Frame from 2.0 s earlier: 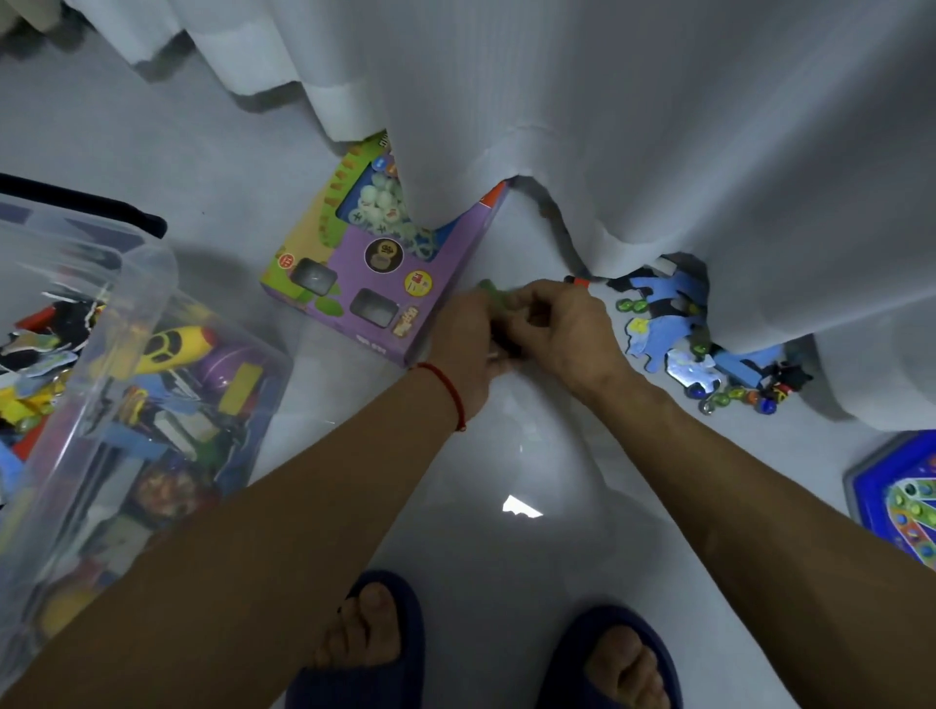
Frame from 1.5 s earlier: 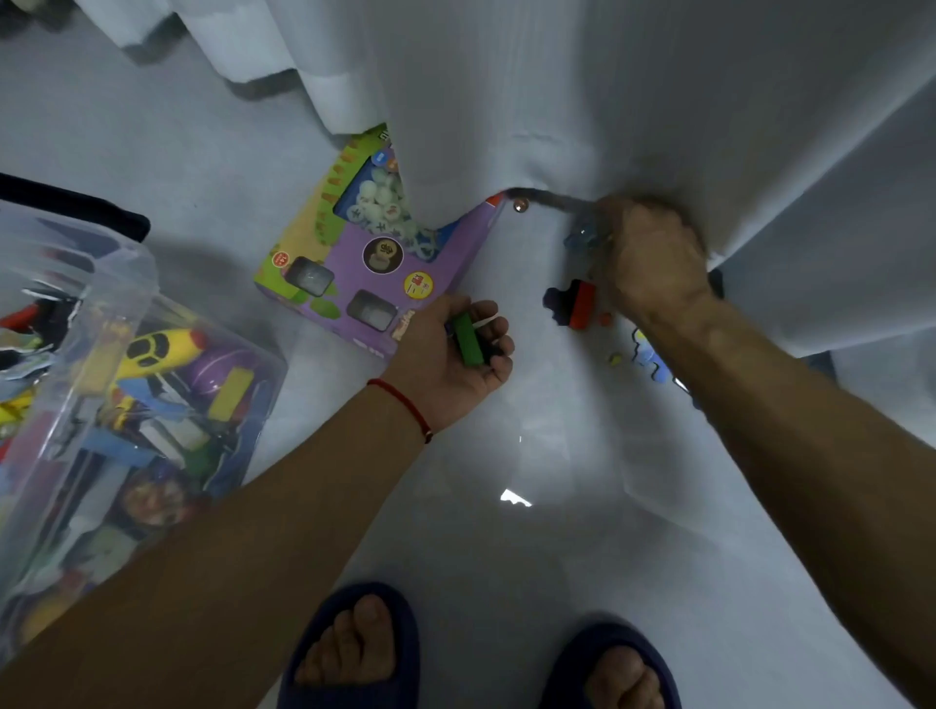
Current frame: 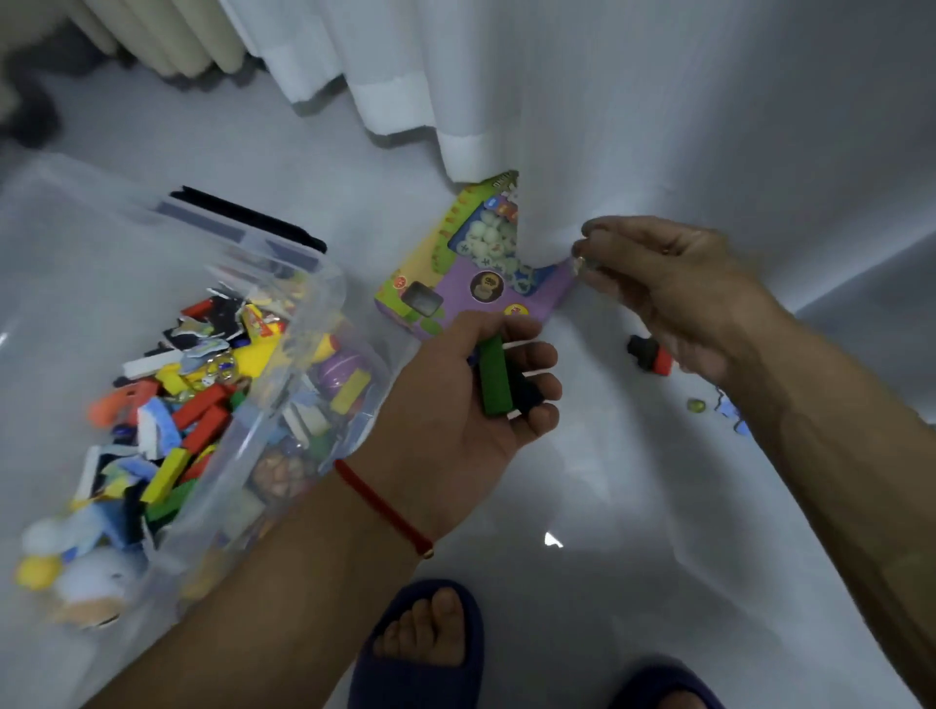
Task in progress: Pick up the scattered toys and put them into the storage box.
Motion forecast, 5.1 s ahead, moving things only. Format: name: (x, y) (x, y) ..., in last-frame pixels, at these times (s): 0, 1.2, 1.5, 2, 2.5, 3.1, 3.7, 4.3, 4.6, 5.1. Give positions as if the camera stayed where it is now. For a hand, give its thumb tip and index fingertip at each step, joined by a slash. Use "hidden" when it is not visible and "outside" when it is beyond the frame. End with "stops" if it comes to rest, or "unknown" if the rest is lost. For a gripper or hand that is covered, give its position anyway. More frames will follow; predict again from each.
red block: (663, 360) (674, 353) (673, 354) (693, 360) (634, 467) hidden hidden hidden hidden hidden
black puzzle piece: (642, 351) (646, 348) (647, 352) (642, 353) (409, 448) hidden hidden hidden hidden hidden
left hand: (510, 320)/(541, 338) (645, 381)/(634, 335) (664, 371)/(646, 319) (640, 362)/(630, 349) (425, 486)/(438, 460) outside outside (774, 539)/(779, 564) (743, 466)/(758, 482) (693, 464)/(712, 476)
right hand: (592, 243)/(584, 232) (682, 370)/(676, 335) (676, 363)/(657, 337) (666, 386)/(671, 337) (567, 447)/(551, 365) outside outside outside outside outside

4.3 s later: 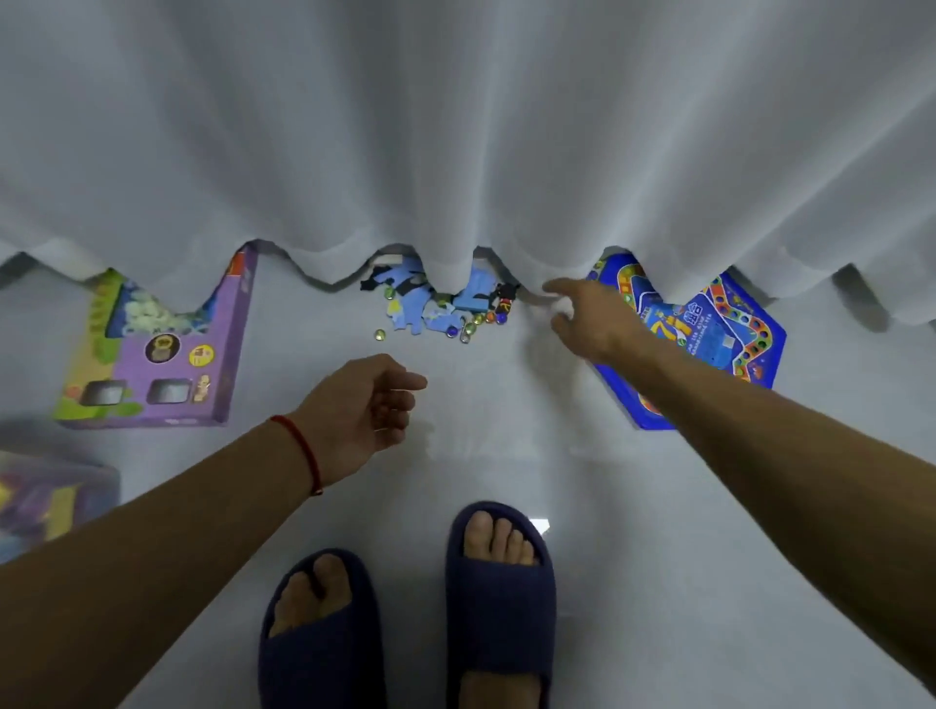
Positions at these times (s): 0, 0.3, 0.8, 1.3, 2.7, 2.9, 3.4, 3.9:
handful of glass marbles: hidden hidden (365, 400) (400, 399) (432, 392) (437, 385) (424, 383) (430, 368)
left hand: (403, 377)/(425, 390) (400, 350)/(420, 354) (371, 369)/(392, 369) (402, 372)/(428, 375) (433, 364)/(460, 371) (434, 355)/(464, 363) (430, 353)/(453, 356) (427, 339)/(459, 336)
right hand: (559, 315)/(546, 283) (592, 268)/(582, 251) (577, 277)/(579, 270) (541, 288)/(538, 293) (533, 300)/(539, 307) (502, 306)/(501, 307) (529, 271)/(533, 274) (460, 301)/(460, 310)

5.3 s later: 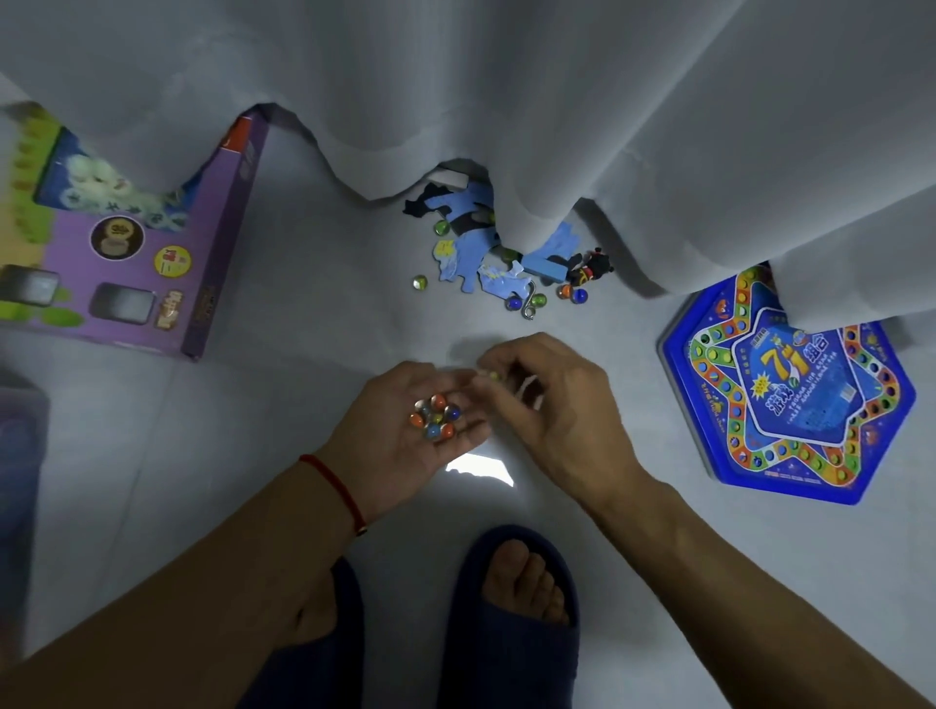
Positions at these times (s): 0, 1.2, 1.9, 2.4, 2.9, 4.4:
handful of glass marbles: (434, 417) (428, 409) (85, 621) hidden hidden hidden
black cartoon puzzle piece: (589, 268) (589, 268) (589, 268) hidden hidden (634, 263)
left hand: (442, 370)/(485, 381) (438, 364)/(469, 375) (55, 472)/(113, 439) unknown
right hand: (486, 374)/(485, 364) (536, 334)/(548, 320) (3, 627)/outside unknown

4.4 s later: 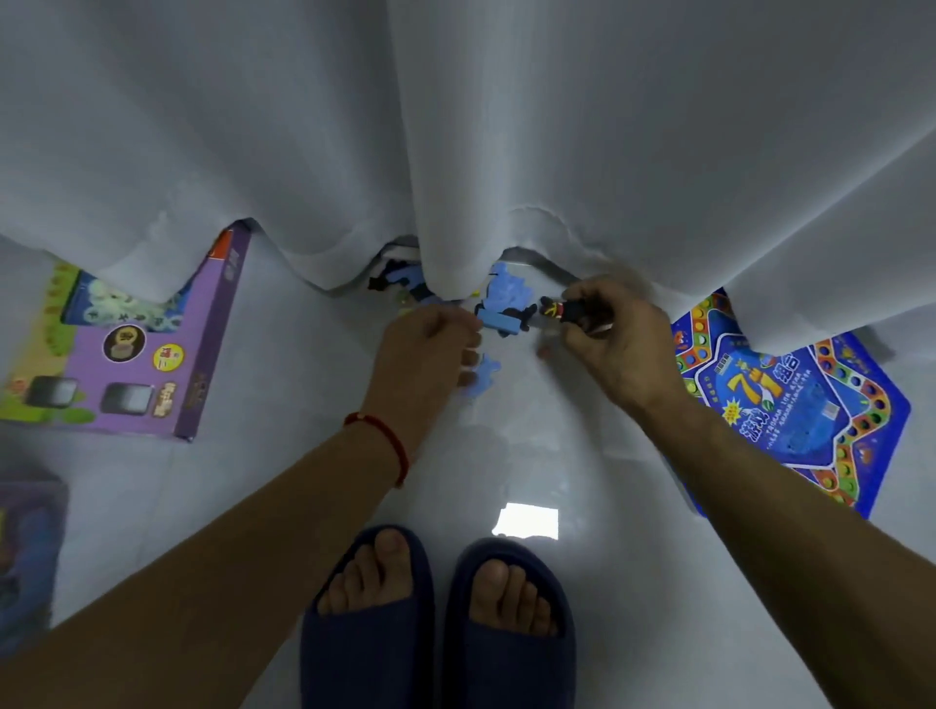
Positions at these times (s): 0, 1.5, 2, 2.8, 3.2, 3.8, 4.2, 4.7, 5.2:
small blue puzzle piece: (481, 374) (424, 422) (409, 428) (359, 397) (344, 400) (350, 408) (355, 406) (364, 412) outside
black cartoon puzzle piece: (573, 310) hidden hidden (394, 361) (379, 370) (388, 380) (394, 380) (401, 388) hidden
blue block: (499, 320) (490, 316) (504, 314) (374, 397) (357, 407) (362, 420) (368, 419) (374, 432) outside
rounded blue puzzle piece: (506, 289) (495, 292) (516, 296) (348, 379) (332, 381) (340, 392) (344, 392) (350, 405) hidden
yellow block: hidden hidden hidden (458, 274) (471, 268) (487, 304) (510, 301) (558, 330) outside
left hand: (466, 326)/(480, 327) (417, 382)/(440, 391) (402, 386)/(424, 395) (355, 360)/(374, 361) (342, 360)/(361, 362) (350, 367)/(369, 369) (356, 367)/(376, 369) (366, 379)/(386, 381) outside
right hand: (564, 331)/(561, 304) (483, 326)/(501, 285) (533, 304)/(532, 307) (478, 254)/(466, 232) (450, 312)/(442, 267) (472, 328)/(467, 299) (495, 313)/(495, 305) (549, 303)/(545, 299) unknown

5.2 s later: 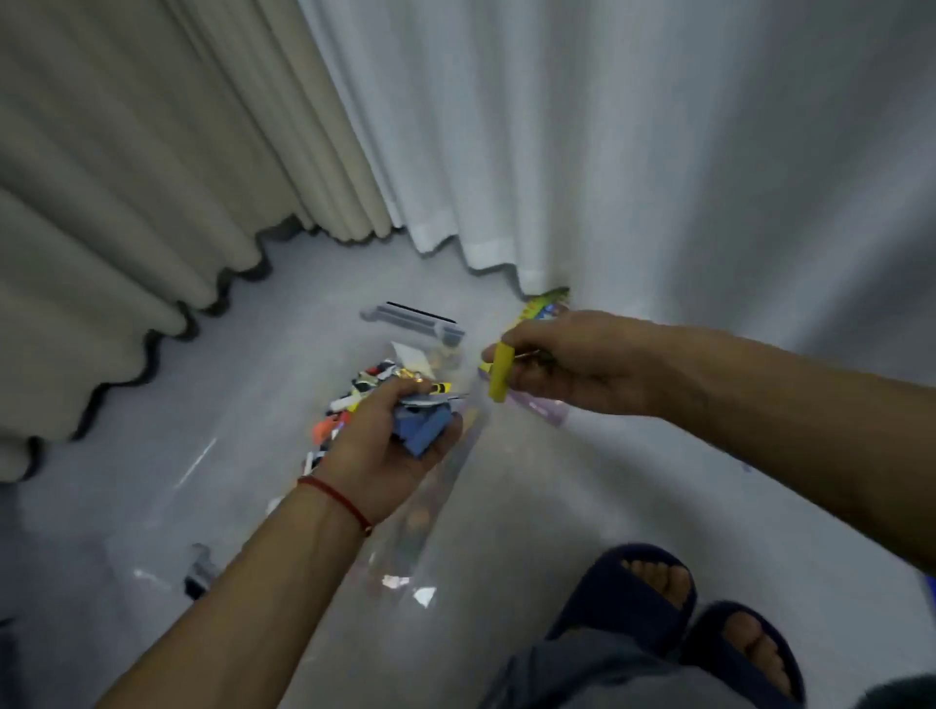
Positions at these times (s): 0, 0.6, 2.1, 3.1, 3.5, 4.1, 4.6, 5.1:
large blue and black puzzle pieces: (786, 405) (786, 405) (768, 443) (727, 433) (748, 447) (394, 370) hidden hidden
white block: (738, 377) (738, 377) (738, 377) (738, 377) (738, 377) (738, 377) (738, 377) (621, 351)
small bunch of blue and yellow marbles: hidden hidden (713, 375) (690, 425) (656, 449) (326, 427) hidden hidden
left hand: (427, 383)/(440, 386) (416, 379)/(425, 379) (713, 369)/(708, 370) (693, 426)/(692, 422) (660, 447)/(656, 443) (325, 424)/(332, 428) (508, 410)/(512, 363) (516, 394)/(513, 363)
right hand: (502, 336)/(488, 353) (508, 295)/(498, 327) (791, 436)/(802, 425) (749, 450)/(742, 440) (748, 472)/(748, 452) (369, 344)/(379, 358) (742, 420)/(744, 404) (718, 429)/(726, 411)

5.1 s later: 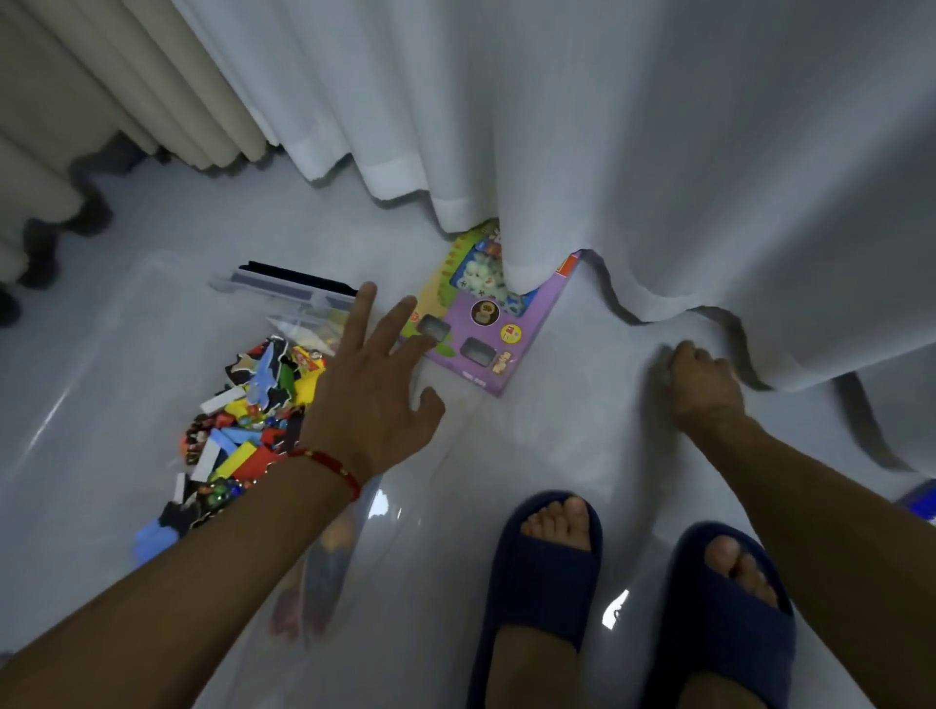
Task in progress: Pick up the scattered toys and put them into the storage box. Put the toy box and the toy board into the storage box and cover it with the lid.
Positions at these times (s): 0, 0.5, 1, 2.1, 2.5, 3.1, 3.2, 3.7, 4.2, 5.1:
purple and green toy box: (486, 310) (486, 310) (503, 308) (280, 398) (286, 367) stops
blue hexagonal game board: (923, 506) (923, 506) (923, 506) (923, 506) (923, 506) outside outside (605, 428) (59, 579) outside
white block: (569, 311) (302, 292) hidden hidden hidden hidden hidden hidden hidden hidden
left hand: (435, 391)/(431, 341) (352, 514)/(380, 452) (345, 500)/(388, 430) (18, 573)/(71, 575) (893, 404)/(861, 342) (919, 516)/outside (923, 516)/outside (453, 415)/(443, 443) (43, 598)/(70, 608) outside
right hand: (682, 382)/(691, 360) (237, 305)/(253, 298) (483, 395)/(487, 369) (428, 552)/(379, 541) (834, 549)/(809, 527) outside outside (660, 544)/(643, 510) (215, 508)/(237, 517) outside

